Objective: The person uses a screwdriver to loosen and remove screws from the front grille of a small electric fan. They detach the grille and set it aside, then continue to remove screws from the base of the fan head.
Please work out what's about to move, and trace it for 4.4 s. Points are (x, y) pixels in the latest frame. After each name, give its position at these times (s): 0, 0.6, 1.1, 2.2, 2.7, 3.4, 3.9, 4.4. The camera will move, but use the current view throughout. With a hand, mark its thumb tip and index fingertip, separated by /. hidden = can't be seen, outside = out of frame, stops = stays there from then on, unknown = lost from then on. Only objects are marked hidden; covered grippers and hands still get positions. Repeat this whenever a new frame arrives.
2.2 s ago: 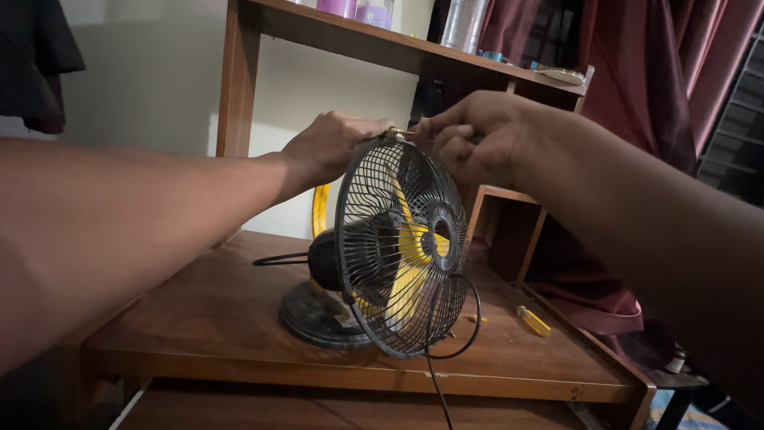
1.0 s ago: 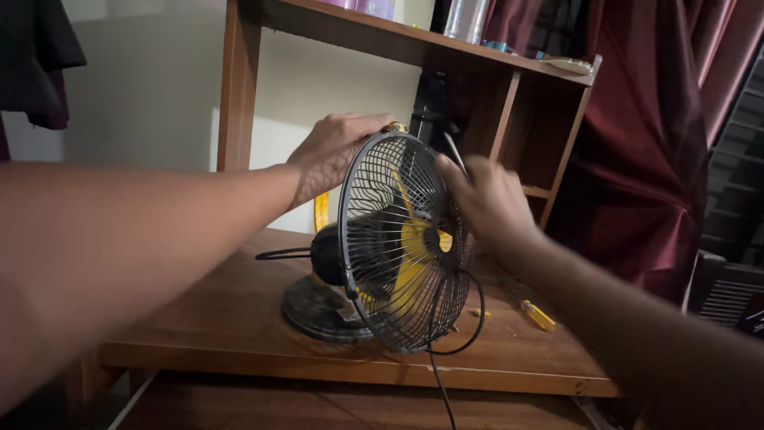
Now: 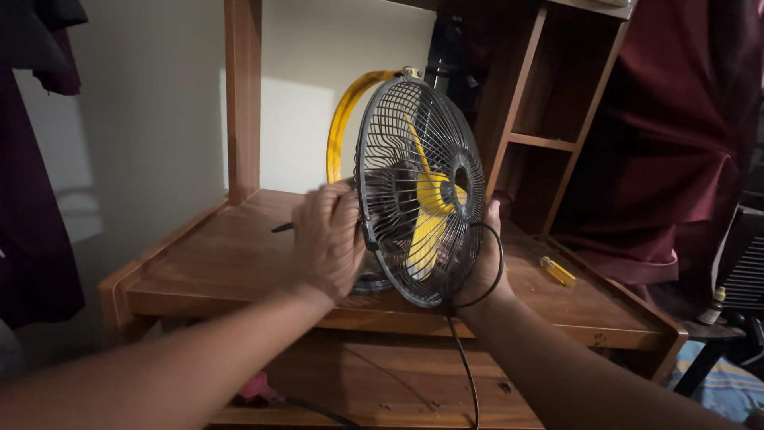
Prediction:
small black and yellow electric fan: (412, 193) (407, 189) (393, 168) (390, 156) (381, 147) stops
clear-handled screwdriver: hidden hidden (494, 223) (485, 217) (451, 236) (446, 235) stops
left hand: (374, 216)/(368, 191) (406, 280)/(414, 249) (426, 282)/(424, 252) (411, 246)/(407, 236) (403, 236)/(396, 234) (414, 246)/(409, 240) (407, 238)/(405, 225) (404, 232)/(393, 234)
right hand: (499, 195)/(432, 184) (504, 199)/(439, 198) (500, 183)/(450, 185) (482, 204)/(444, 204) (415, 247)/(421, 250) (404, 256)/(414, 253) (425, 241)/(422, 244) (422, 231)/(414, 246)

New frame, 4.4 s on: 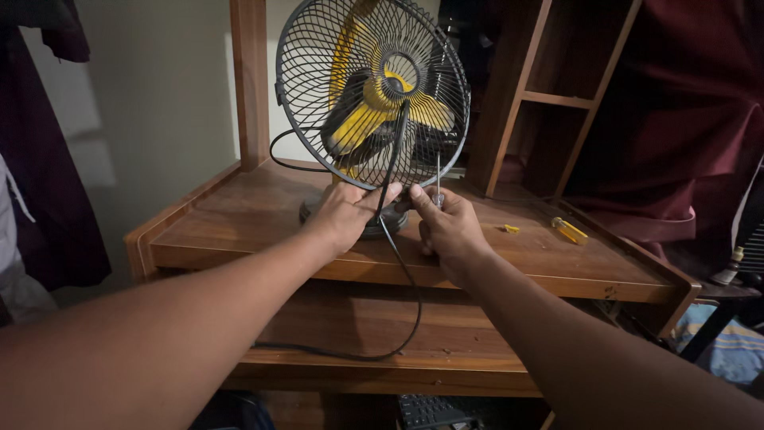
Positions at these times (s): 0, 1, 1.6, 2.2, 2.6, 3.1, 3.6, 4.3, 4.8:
clear-handled screwdriver: (438, 189) (491, 209) (470, 179) (468, 197) (472, 193) (456, 222) (453, 220) (459, 212) (456, 201)
small yellow plastic clip: (510, 228) hidden hidden hidden hidden (409, 203) (406, 200) (406, 202) (405, 195)
left hand: (395, 188)/(388, 195) (394, 180)/(387, 189) (393, 178)/(383, 182) (404, 197)/(405, 193) (404, 193)/(391, 205) (401, 191)/(393, 197) (396, 193)/(383, 210) (403, 190)/(396, 206) (400, 185)/(392, 199)
right hand: (414, 188)/(407, 205) (484, 224)/(497, 217) (443, 196)/(439, 188) (429, 185)/(432, 182) (435, 181)/(432, 172) (421, 205)/(422, 191) (418, 206)/(416, 194) (418, 207)/(420, 197) (413, 200)/(416, 193)

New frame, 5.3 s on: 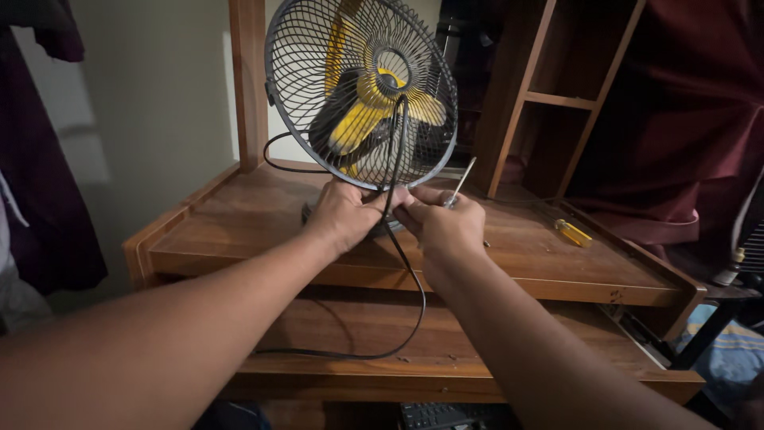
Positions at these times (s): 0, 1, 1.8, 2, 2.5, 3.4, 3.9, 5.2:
clear-handled screwdriver: (454, 197) (416, 222) (419, 223) (415, 220) (411, 216) (415, 217) (403, 219) (397, 224)
left hand: (402, 192)/(398, 189) (400, 194)/(392, 190) (400, 195)/(389, 198) (397, 196)/(389, 194) (398, 195)/(388, 196) (397, 201)/(387, 193) (393, 202)/(389, 198) (388, 203)/(386, 194)
right hand: (412, 198)/(411, 192) (413, 230)/(405, 220) (423, 234)/(404, 223) (423, 234)/(412, 248) (425, 221)/(417, 240) (426, 210)/(422, 216) (407, 228)/(404, 224) (401, 241)/(403, 236)

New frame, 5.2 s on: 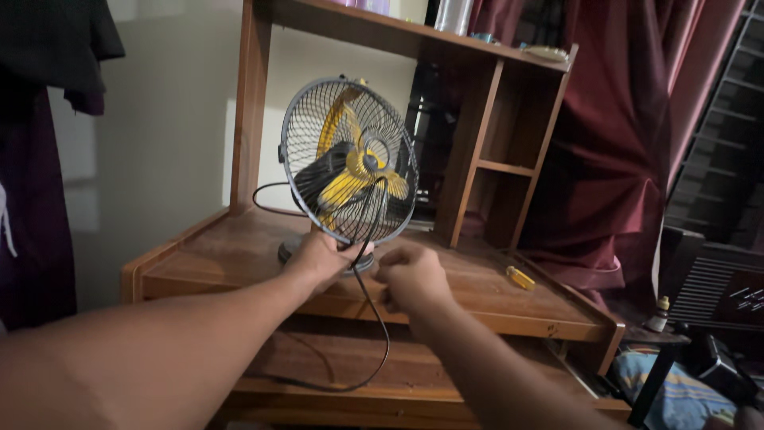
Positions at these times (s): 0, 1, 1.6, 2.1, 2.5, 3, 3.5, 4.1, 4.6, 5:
left hand: (371, 245)/(369, 237) (372, 246)/(366, 238) (369, 246)/(361, 247) (370, 246)/(370, 245) (372, 247)/(363, 243) (371, 247)/(360, 240) (373, 246)/(360, 252) (371, 245)/(361, 243) (371, 248)/(358, 254) (370, 246)/(360, 247)
right hand: (380, 275)/(382, 271) (383, 263)/(379, 264) (379, 267)/(368, 250) (383, 258)/(381, 258) (384, 268)/(376, 261) (386, 271)/(374, 260) (386, 266)/(372, 253) (387, 274)/(370, 253) (385, 275)/(375, 256) (383, 265)/(375, 260)

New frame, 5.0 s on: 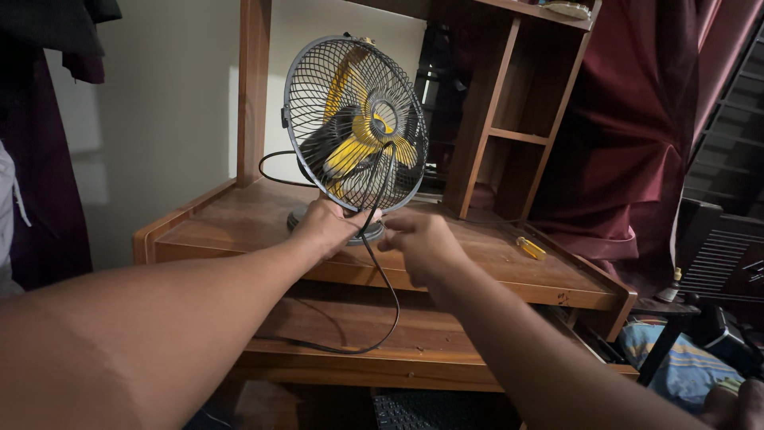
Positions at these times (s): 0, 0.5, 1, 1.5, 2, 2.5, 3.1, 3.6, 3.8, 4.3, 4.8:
right hand: (391, 233)/(383, 228) (403, 237)/(402, 234) (400, 225)/(401, 228) (399, 221)/(391, 222) (399, 236)/(399, 232) (394, 244)/(396, 239) (404, 222)/(399, 226) (397, 227)/(396, 231) (407, 225)/(404, 229) (397, 241)/(385, 227) (391, 238)/(385, 227)

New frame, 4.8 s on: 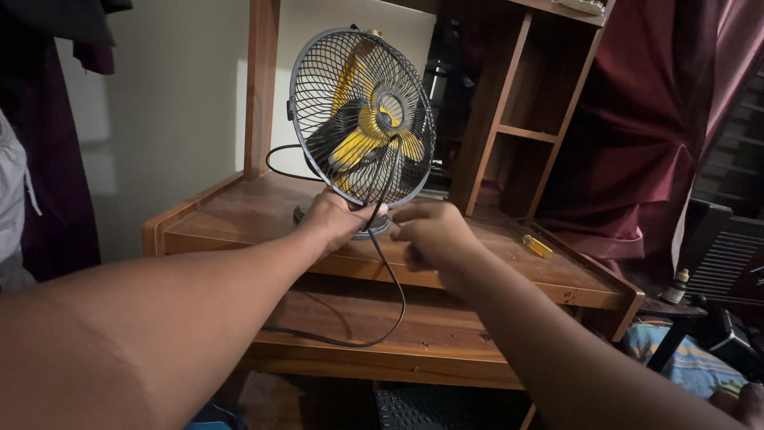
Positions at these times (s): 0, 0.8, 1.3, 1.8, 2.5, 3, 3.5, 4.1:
right hand: (398, 233)/(392, 222) (404, 231)/(385, 219) (405, 220)/(396, 218) (402, 237)/(389, 225) (404, 234)/(396, 223) (408, 215)/(399, 215) (401, 213)/(394, 216) (395, 225)/(388, 223)

